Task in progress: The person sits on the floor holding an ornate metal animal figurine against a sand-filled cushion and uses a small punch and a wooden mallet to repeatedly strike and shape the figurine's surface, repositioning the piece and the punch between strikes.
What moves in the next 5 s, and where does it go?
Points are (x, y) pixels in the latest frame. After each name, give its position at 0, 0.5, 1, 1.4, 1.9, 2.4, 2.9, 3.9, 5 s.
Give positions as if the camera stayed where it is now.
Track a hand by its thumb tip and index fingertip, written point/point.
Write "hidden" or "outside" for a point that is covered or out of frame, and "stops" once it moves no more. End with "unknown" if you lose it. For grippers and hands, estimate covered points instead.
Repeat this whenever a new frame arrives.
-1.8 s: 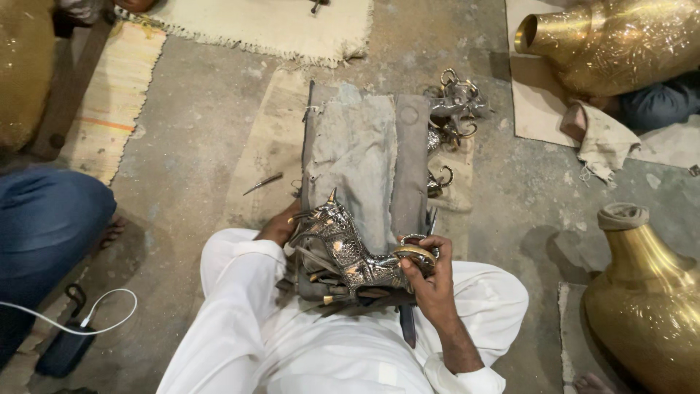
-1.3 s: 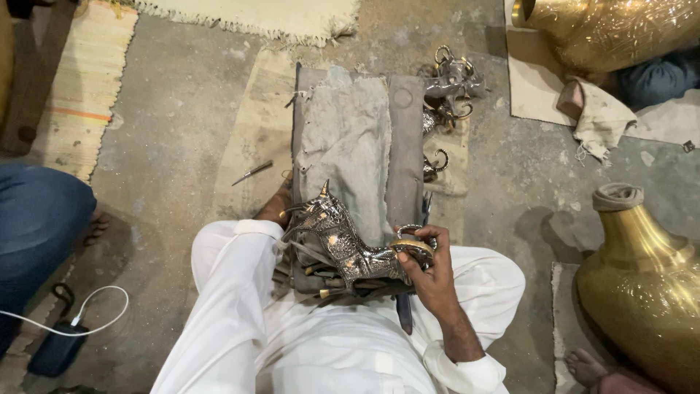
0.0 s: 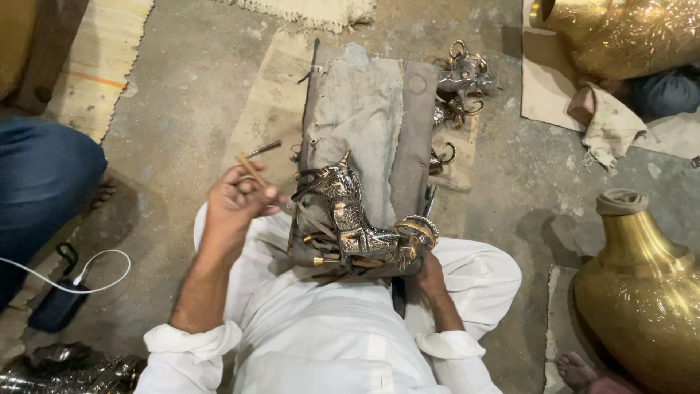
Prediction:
small brown punch: (259, 178) (331, 186) (344, 196) (347, 198) (352, 202) (351, 206) (357, 204) (365, 203) (364, 194)
dark wooden mallet stick: (401, 291) (444, 242) (461, 185) (451, 170) (471, 172) (470, 181) (476, 182) (482, 190) (475, 201)
left hand: (273, 190)/(263, 167) (345, 202)/(338, 186) (354, 203)/(344, 187) (357, 202)/(347, 193) (358, 205)/(352, 189) (356, 209)/(353, 189) (353, 213)/(356, 191) (356, 212)/(364, 192) (363, 206)/(367, 189)
right hand: (403, 260)/(405, 243) (436, 234)/(429, 232) (449, 204)/(457, 179) (451, 164)/(434, 142) (467, 160)/(456, 147) (471, 165)/(461, 153) (476, 173)/(469, 158) (485, 189)/(483, 171) (474, 217)/(480, 189)

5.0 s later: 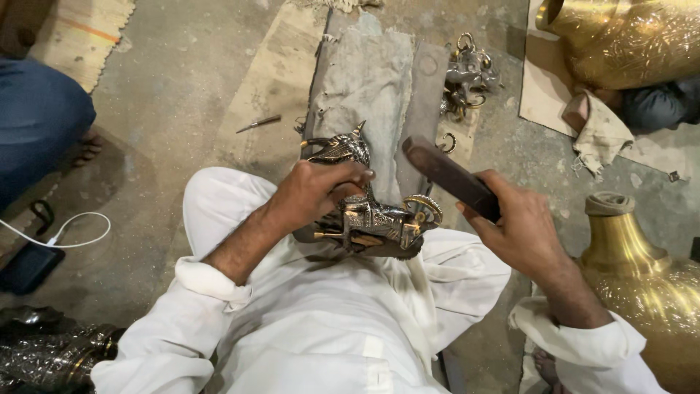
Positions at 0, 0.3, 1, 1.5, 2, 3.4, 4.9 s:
small brown punch: (360, 180) (359, 181) (363, 184) (365, 185) (367, 187) (346, 154) (385, 186)
dark wooden mallet stick: (472, 192) (497, 187) (499, 177) (499, 180) (492, 186) (486, 199) (461, 205)
left hand: (358, 192)/(363, 174) (354, 195)/(361, 173) (348, 196)/(361, 174) (351, 194)/(363, 176) (354, 199)/(367, 180) (352, 171)/(351, 147) (374, 202)/(384, 179)
right hand: (466, 211)/(475, 184) (471, 191)/(483, 166) (479, 185)/(489, 159) (478, 190)/(488, 164) (476, 197)/(490, 180) (469, 219)/(491, 199) (446, 217)/(464, 197)

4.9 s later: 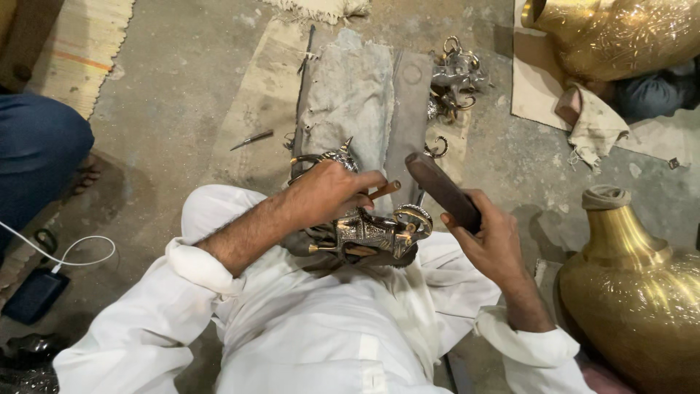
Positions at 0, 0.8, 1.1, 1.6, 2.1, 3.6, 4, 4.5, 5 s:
dark wooden mallet stick: (459, 206) (463, 215) (467, 220) (463, 208) (460, 200) (474, 197) (498, 191) (502, 196) (490, 205)
right hand: (445, 218)/(462, 197) (467, 221)/(475, 202) (471, 228)/(475, 205) (464, 215)/(472, 192) (461, 211)/(471, 191) (459, 199)/(471, 183) (459, 196)/(473, 184) (459, 204)/(473, 197) (463, 208)/(479, 199)

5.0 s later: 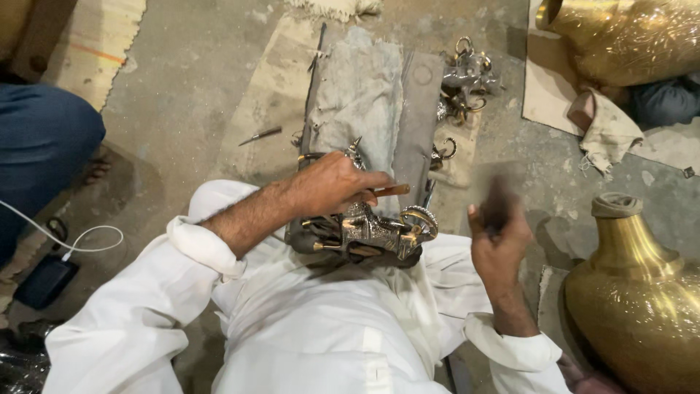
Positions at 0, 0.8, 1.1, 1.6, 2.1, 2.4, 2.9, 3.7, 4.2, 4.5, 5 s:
small brown punch: (389, 190) (379, 190) (375, 185) (369, 171) (379, 180) (379, 181) (384, 182) (384, 178) (384, 179) (386, 179) (381, 177)
dark wooden mallet stick: (498, 208) (472, 212) (477, 188) (457, 209) (470, 205) (458, 202) (467, 201) (464, 195) (485, 191) (467, 193) (464, 196)
left hand: (370, 205)/(388, 185) (366, 201)/(385, 182) (364, 200)/(374, 179) (366, 190)/(368, 165) (368, 196)/(378, 175) (363, 193)/(379, 174) (372, 196)/(382, 178) (373, 195)/(382, 173) (372, 196)/(381, 172) (373, 194)/(382, 172) (366, 193)/(379, 169)
right hand: (470, 211)/(487, 201) (474, 219)/(482, 202) (476, 202)/(480, 181) (437, 225)/(442, 208) (449, 207)/(466, 196) (461, 211)/(466, 187) (472, 211)/(479, 192) (456, 203)/(468, 191) (469, 201)/(477, 181) (466, 201)/(480, 183) (469, 205)/(470, 183)

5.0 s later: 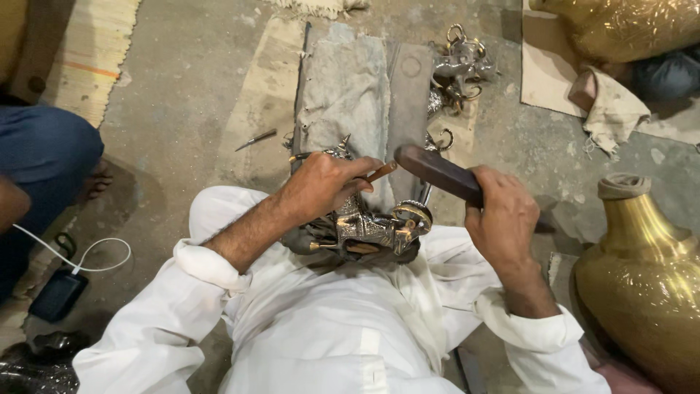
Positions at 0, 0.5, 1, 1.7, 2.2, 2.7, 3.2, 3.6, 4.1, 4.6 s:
dark wooden mallet stick: (465, 186) (466, 185) (477, 180) (461, 185) (488, 184) (464, 189) (492, 185) (454, 198) (462, 192) (491, 188)
left hand: (366, 190)/(377, 165) (371, 194)/(381, 171) (373, 193)/(379, 169) (370, 190)/(379, 167) (374, 197)/(379, 171) (374, 197)/(380, 175) (374, 195)/(379, 170) (372, 201)/(379, 174) (374, 202)/(377, 181) (373, 204)/(378, 180)
right hand: (471, 195)/(470, 173) (450, 193)/(463, 180) (462, 191)/(473, 173) (466, 194)/(477, 173) (459, 192)/(471, 177) (461, 198)/(470, 180) (465, 192)/(480, 181) (450, 208)/(459, 193) (458, 203)/(466, 184) (459, 200)/(471, 186)

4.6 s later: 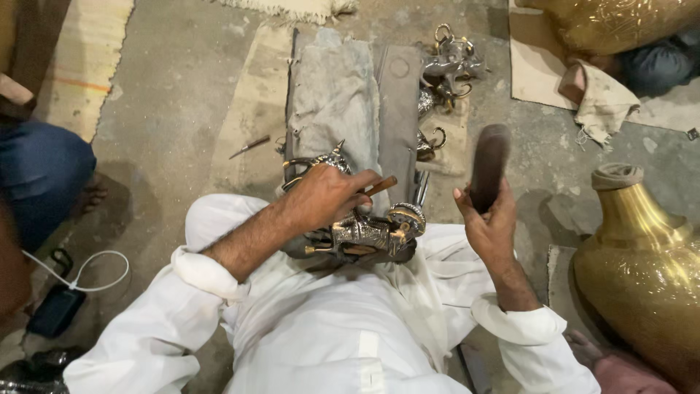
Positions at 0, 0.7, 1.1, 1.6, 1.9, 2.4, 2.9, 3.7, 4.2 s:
small brown punch: (378, 187) (377, 187) (383, 198) (382, 199) (382, 199) (383, 200) (379, 185) (382, 216) (383, 216)
dark wooden mallet stick: (487, 184) (453, 207) (485, 205) (452, 215) (486, 210) (494, 213) (461, 219) (457, 260) (440, 251)
left hand: (369, 206)/(373, 181) (374, 203)/(381, 176) (371, 211)/(381, 190) (366, 210)/(382, 190) (367, 211)/(382, 191) (368, 212)/(381, 191) (372, 202)/(385, 177) (364, 219)/(379, 207) (367, 220)/(385, 209)
right hand: (455, 198)/(466, 183) (455, 217)/(453, 199) (448, 211)/(460, 202) (454, 223)/(461, 204) (454, 215)/(466, 209) (459, 223)/(471, 207) (459, 233)/(466, 215) (438, 261)/(453, 242) (442, 259)/(454, 245)

